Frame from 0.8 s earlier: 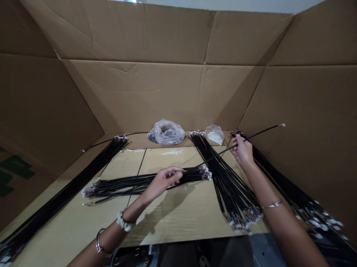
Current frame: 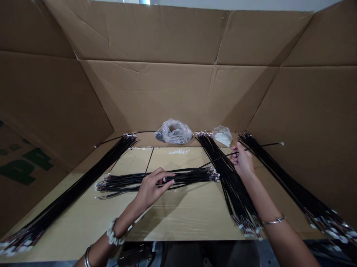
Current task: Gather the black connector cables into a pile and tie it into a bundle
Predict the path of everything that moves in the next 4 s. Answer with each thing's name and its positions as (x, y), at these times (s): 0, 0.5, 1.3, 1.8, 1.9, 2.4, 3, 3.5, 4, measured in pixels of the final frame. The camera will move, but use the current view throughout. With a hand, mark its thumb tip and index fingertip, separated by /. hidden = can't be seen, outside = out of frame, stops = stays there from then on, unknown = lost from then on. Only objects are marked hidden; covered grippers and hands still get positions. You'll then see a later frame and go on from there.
black cable with white connectors: (221, 157) (219, 160) (212, 180) (212, 175) (213, 175) (212, 177) (214, 177) (218, 177) (217, 179)
left hand: (173, 181)/(175, 177) (167, 177)/(168, 177) (169, 182)/(168, 182) (172, 184)/(171, 186) (173, 185)/(172, 187) (173, 186)/(175, 187) (172, 189)/(174, 189) (178, 189)/(179, 190) (179, 187)/(181, 189)
right hand: (235, 139)/(234, 149) (235, 143)/(232, 153) (181, 181)/(176, 181) (186, 183)/(179, 184) (187, 183)/(179, 184) (184, 183)/(180, 187) (190, 187)/(190, 191) (192, 188)/(188, 184) (194, 186)/(183, 178)

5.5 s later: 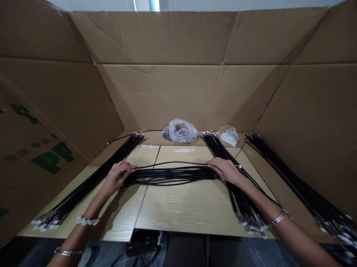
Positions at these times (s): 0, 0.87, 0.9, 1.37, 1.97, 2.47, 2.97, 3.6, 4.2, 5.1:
black cable with white connectors: (182, 162) (181, 160) (180, 160) (169, 165) (167, 169) hidden hidden hidden hidden hidden
black cable with white connectors: hidden hidden hidden hidden hidden hidden (233, 167) (238, 149) (246, 123) (229, 149)
left hand: (134, 171)/(136, 169) (135, 170)/(137, 168) (133, 171)/(135, 168) (121, 174)/(120, 175) (120, 173)/(118, 173) (118, 173)/(118, 172) (130, 183)/(130, 179) (128, 183)/(129, 180) (169, 169)/(173, 162) (199, 177)/(197, 181)
right hand: (209, 165)/(205, 166) (189, 160)/(184, 159) (191, 160)/(186, 159) (208, 165)/(205, 166) (211, 168)/(207, 168) (225, 162)/(228, 165) (221, 160)/(221, 160) unknown

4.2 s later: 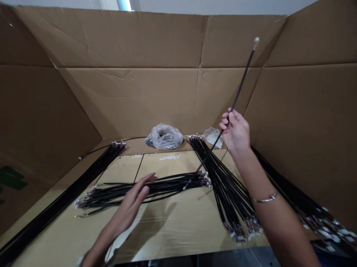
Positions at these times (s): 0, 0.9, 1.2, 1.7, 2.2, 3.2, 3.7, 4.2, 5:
black cable with white connectors: (225, 127) (210, 156) (207, 157) (161, 179) (145, 184) hidden hidden hidden hidden
black cable with white connectors: hidden hidden hidden hidden hidden (218, 173) (229, 157) (251, 124) (161, 172)
left hand: (145, 186)/(152, 176) (179, 192)/(179, 196) (154, 186)/(156, 185) (93, 190)/(89, 195) (85, 192)/(81, 198) (61, 196)/(70, 198) (68, 191)/(77, 191) (117, 180)/(123, 176) (121, 191)/(124, 190)
right hand: (225, 113)/(227, 113) (214, 141)/(217, 142) (216, 149)/(218, 146) (209, 161)/(208, 162) (201, 171)/(205, 170) (208, 171)/(210, 171) unknown

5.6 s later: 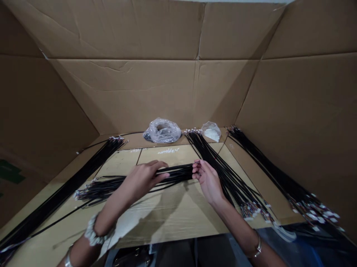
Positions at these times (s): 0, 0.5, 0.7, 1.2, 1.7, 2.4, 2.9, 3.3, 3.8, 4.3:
black cable with white connectors: (112, 193) (129, 182) (149, 171) (182, 164) (184, 165) (151, 168) (152, 172) hidden hidden hidden
left hand: (168, 173)/(167, 169) (164, 175)/(159, 183) (145, 177)/(143, 187) (121, 155)/(143, 179) (131, 172)/(141, 180) (95, 180)/(93, 183) (99, 178)/(101, 180) (75, 171)/(89, 175) (72, 177)/(83, 181) unknown
right hand: (201, 161)/(197, 162) (215, 158)/(212, 159) (229, 155)/(227, 156) (240, 155)/(237, 156) (241, 155)/(238, 157) (203, 161)/(204, 163) (204, 167)/(205, 170) (212, 160)/(211, 163) (212, 162)/(214, 163) (217, 157)/(216, 156)

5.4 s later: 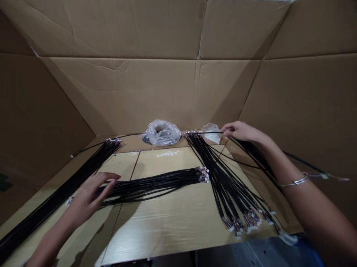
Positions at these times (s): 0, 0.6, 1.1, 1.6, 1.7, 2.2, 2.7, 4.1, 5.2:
black cable with white connectors: (251, 140) (249, 146) (256, 142) (268, 135) (275, 130) (280, 122) (299, 113) (251, 152) (198, 160)
left hand: (116, 183)/(118, 181) (172, 193)/(177, 192) (246, 192)/(246, 195) (242, 192)/(244, 192) (243, 192)/(245, 193) (258, 195)/(256, 202) (247, 191)/(249, 194) (226, 172)/(230, 185) (142, 189)/(143, 192)
right hand: (226, 135)/(222, 135) (238, 127)/(238, 126) (249, 120)/(250, 120) (263, 117)/(259, 116) (271, 114)/(265, 112) (280, 117)/(273, 111) (295, 114)/(287, 108) (253, 148)/(236, 148) (205, 153)/(199, 158)

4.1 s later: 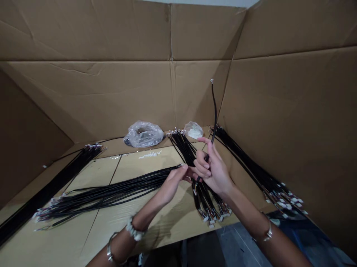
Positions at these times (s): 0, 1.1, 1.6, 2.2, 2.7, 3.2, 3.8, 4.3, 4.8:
black cable with white connectors: (211, 145) (166, 157) (127, 174) (123, 180) hidden hidden hidden hidden hidden
black cable with white connectors: hidden hidden hidden hidden hidden (200, 163) (206, 162) (208, 133) (211, 109)
left hand: (192, 166)/(199, 178) (108, 191)/(114, 194) (58, 202)/(64, 198) (54, 201)/(66, 197) (49, 195)/(63, 192) outside/(24, 204) (26, 208)/(46, 206) (86, 191)/(95, 187) (113, 181)/(125, 171)
right hand: (207, 141)/(197, 142) (172, 149)/(170, 155) (179, 153)/(181, 154) (176, 165)/(182, 167) (188, 159)/(189, 162) (195, 160)/(197, 162) (200, 157)/(198, 159) (203, 125)/(203, 128) (210, 105)/(210, 112)

